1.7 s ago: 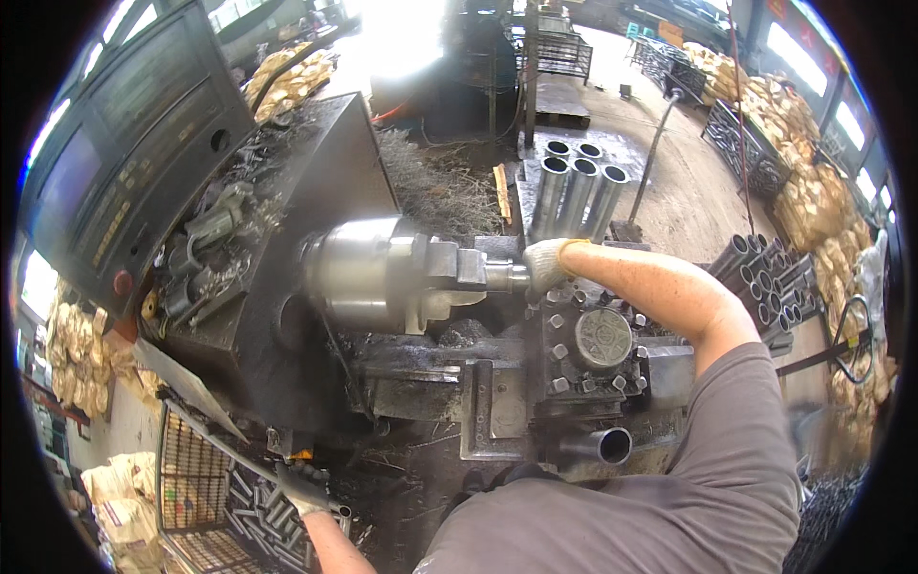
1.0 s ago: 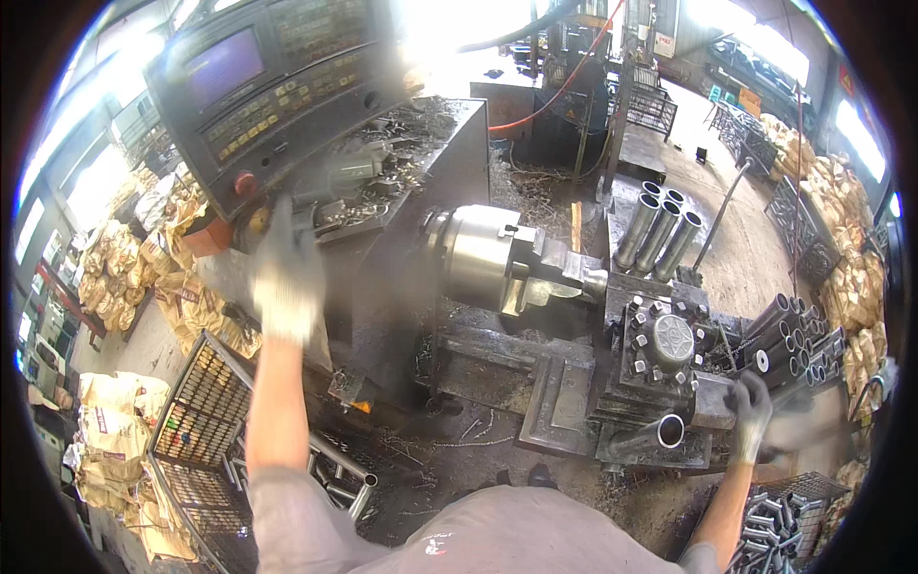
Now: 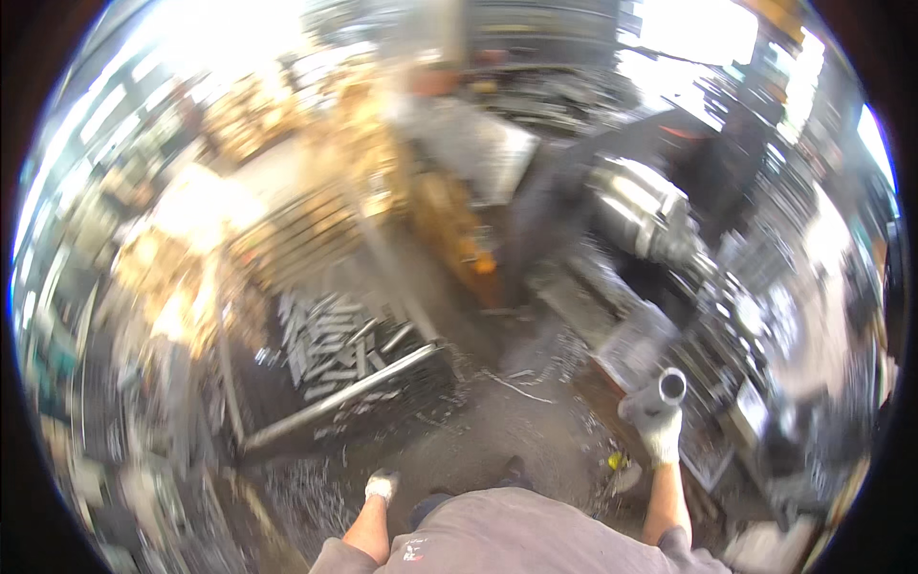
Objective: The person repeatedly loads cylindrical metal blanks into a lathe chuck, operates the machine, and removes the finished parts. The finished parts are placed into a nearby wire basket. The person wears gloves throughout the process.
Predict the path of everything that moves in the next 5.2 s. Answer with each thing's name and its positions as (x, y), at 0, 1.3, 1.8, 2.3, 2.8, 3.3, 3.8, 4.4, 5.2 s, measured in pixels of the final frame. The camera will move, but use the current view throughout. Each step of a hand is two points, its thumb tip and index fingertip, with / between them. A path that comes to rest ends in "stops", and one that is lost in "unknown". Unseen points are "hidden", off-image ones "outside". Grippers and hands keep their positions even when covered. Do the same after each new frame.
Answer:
steel tube: (656, 397) (199, 559) (199, 559) (199, 559) (199, 559) (199, 559) (199, 559) outside hidden
left hand: (397, 473)/(394, 475) outside outside outside unknown
right hand: (632, 404)/(638, 402) outside outside outside outside outside (286, 555)/(283, 538) outside outside

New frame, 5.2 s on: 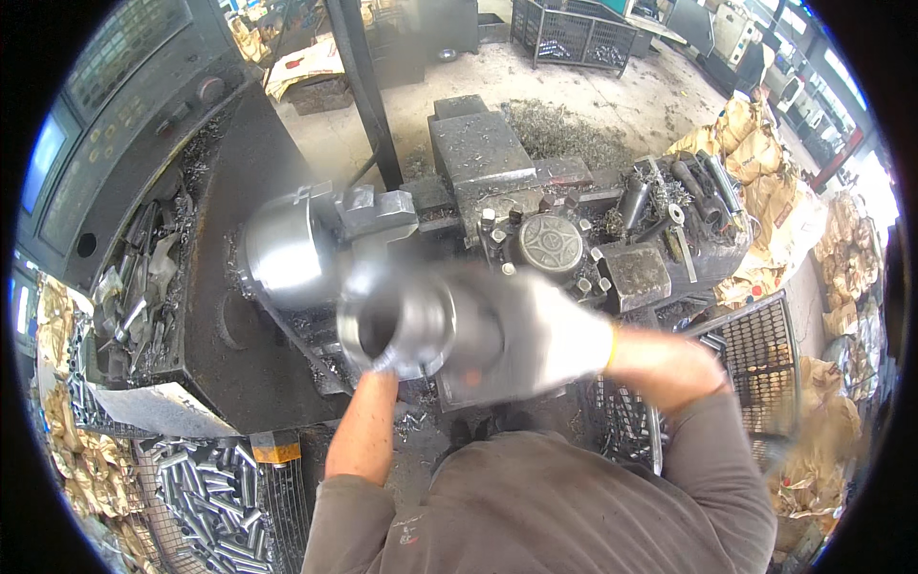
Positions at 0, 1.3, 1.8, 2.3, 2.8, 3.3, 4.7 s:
steel tube: (423, 319) (429, 213) (439, 209) (439, 209) hidden hidden hidden
left hand: (455, 311)/(469, 309) (277, 464)/(284, 455) (225, 346)/(184, 326) (254, 193)/(215, 159) outside (670, 571)/(666, 559) (578, 527)/(584, 524)
right hand: (455, 368)/(430, 279) (438, 230)/(427, 206) (524, 381)/(514, 364) (511, 425)/(501, 405) (437, 495)/(427, 487) (430, 554)/(426, 543) unknown

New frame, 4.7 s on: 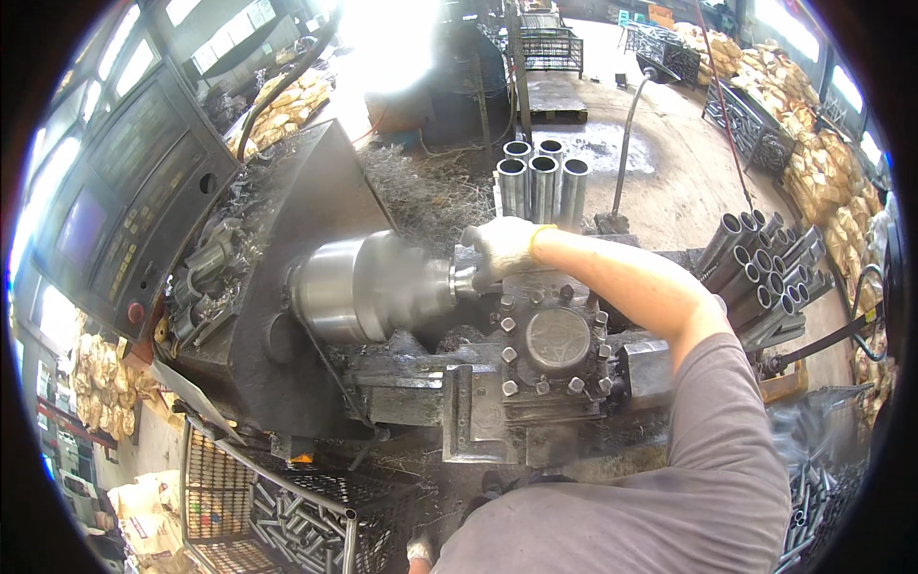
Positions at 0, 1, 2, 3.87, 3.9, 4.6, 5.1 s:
steel tube: (466, 274) (487, 278) (490, 452) (556, 449) stops
steel tube: (572, 194) (572, 194) (572, 194) (409, 399) (430, 399) (477, 287) (463, 276)
split metal sleeve half: hidden hidden (462, 462) (396, 429) (405, 423) hidden hidden
split metal sleeve half: hidden hidden (492, 425) (436, 411) (432, 410) hidden hidden
dark chuck lever: (361, 453) (361, 453) (361, 453) hidden hidden (362, 456) (335, 458)
left hand: (436, 540)/(429, 536) (422, 518)/(422, 520) (440, 437)/(463, 430) (357, 408)/(412, 391) (361, 410)/(419, 383) (348, 470)/(352, 466) (283, 468)/(301, 474)
right hand: (483, 289)/(471, 243) (521, 290)/(514, 266) (500, 496)/(509, 470) (426, 443)/(449, 415) (417, 450)/(443, 416) (495, 310)/(493, 279) (472, 306)/(470, 278)

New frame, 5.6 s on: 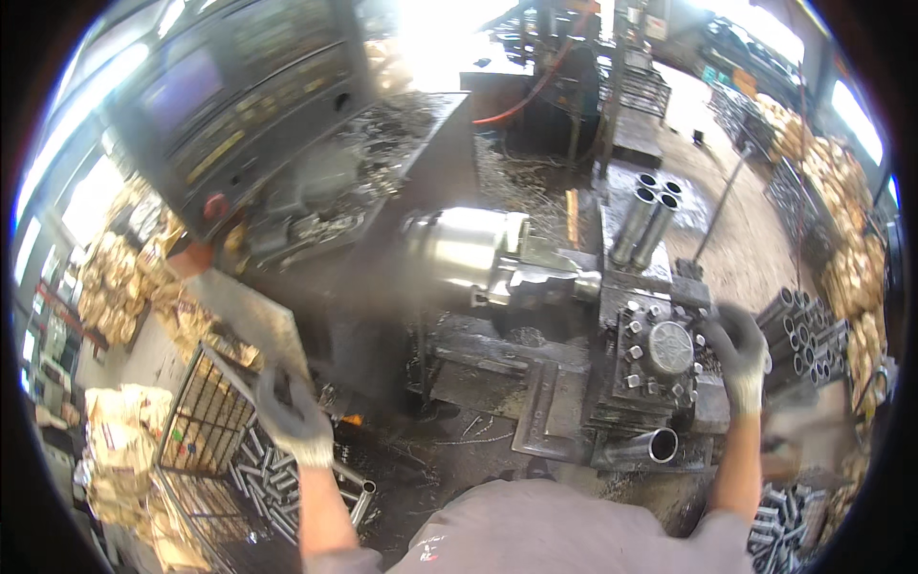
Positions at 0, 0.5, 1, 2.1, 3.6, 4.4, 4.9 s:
left hand: (290, 381)/(268, 368) (296, 225)/(270, 192) outside outside unknown
right hand: (712, 328)/(715, 308) (692, 456)/(700, 438) (615, 469)/(624, 434) outside unknown

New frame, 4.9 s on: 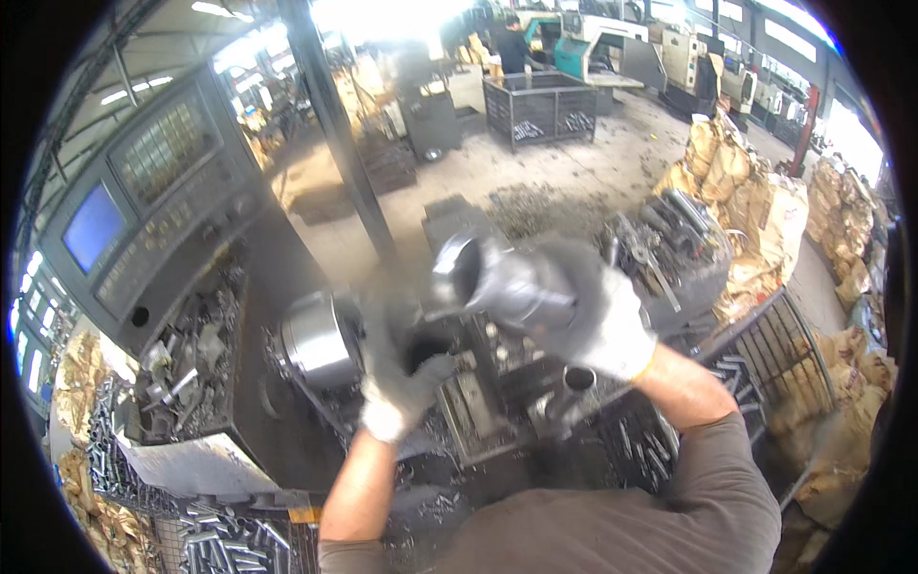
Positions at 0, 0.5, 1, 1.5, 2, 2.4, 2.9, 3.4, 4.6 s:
steel tube: (568, 390) (568, 390) (568, 397) (423, 470) (398, 328) (436, 298) (433, 306) (413, 305) hidden
steel tube: (502, 283) (490, 432) hidden hidden hidden hidden hidden hidden hidden
split metal sleeve half: hidden (476, 458) (459, 467) (419, 475) (434, 344) hidden hidden hidden hidden
split metal sleeve half: (538, 291) (508, 377) (487, 430) (472, 417) (430, 313) hidden hidden hidden hidden
dark chuck lever: (378, 515) (378, 515) (378, 515) (378, 515) (386, 502) (394, 491) (382, 514) (371, 513) hidden
left hand: (457, 360)/(390, 287) (456, 435)/(472, 427) (436, 439)/(461, 441) (397, 437)/(421, 436) (441, 353)/(433, 359) (395, 482)/(393, 477) (307, 541)/(323, 540) (302, 537)/(283, 538) outside
right hand: (537, 317)/(546, 240) (509, 471)/(524, 452) (566, 418)/(576, 391) (473, 432)/(479, 418) (442, 362)/(411, 296) (471, 310)/(459, 295) (460, 317)/(454, 298) (491, 289)/(481, 264) outside

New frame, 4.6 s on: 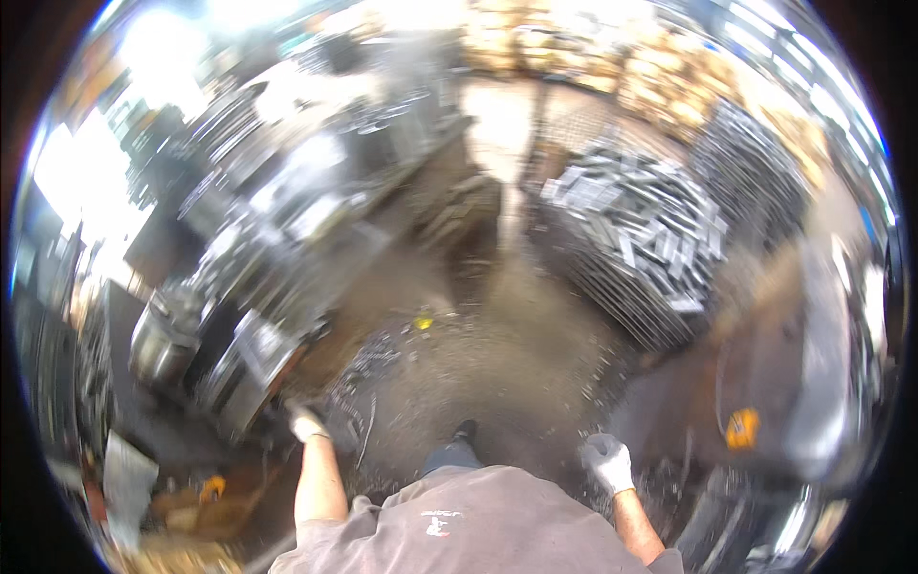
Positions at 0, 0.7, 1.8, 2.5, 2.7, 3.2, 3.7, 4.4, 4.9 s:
steel tube: hidden hidden hidden (492, 222) (382, 235) (225, 185) (215, 212) (189, 216) (189, 216)
steel tube: hidden hidden hidden (482, 247) (367, 316) (194, 362) (256, 340) (252, 347) (225, 333)
left hand: (299, 400)/(313, 405) (273, 441)/(272, 445) (518, 304)/(512, 315) (487, 263)/(470, 247) (383, 324)/(363, 317) (215, 350)/(204, 357) (272, 340)/(257, 336) (267, 341)/(248, 335) (178, 353)/(154, 349)
right hand: (587, 448)/(592, 440) (497, 383)/(501, 378) (674, 227)/(676, 231) (518, 248)/(508, 248) (430, 248)/(422, 240) (239, 178)/(244, 174) (218, 211)/(215, 196) (174, 257)/(160, 258) (221, 306)/(226, 299)

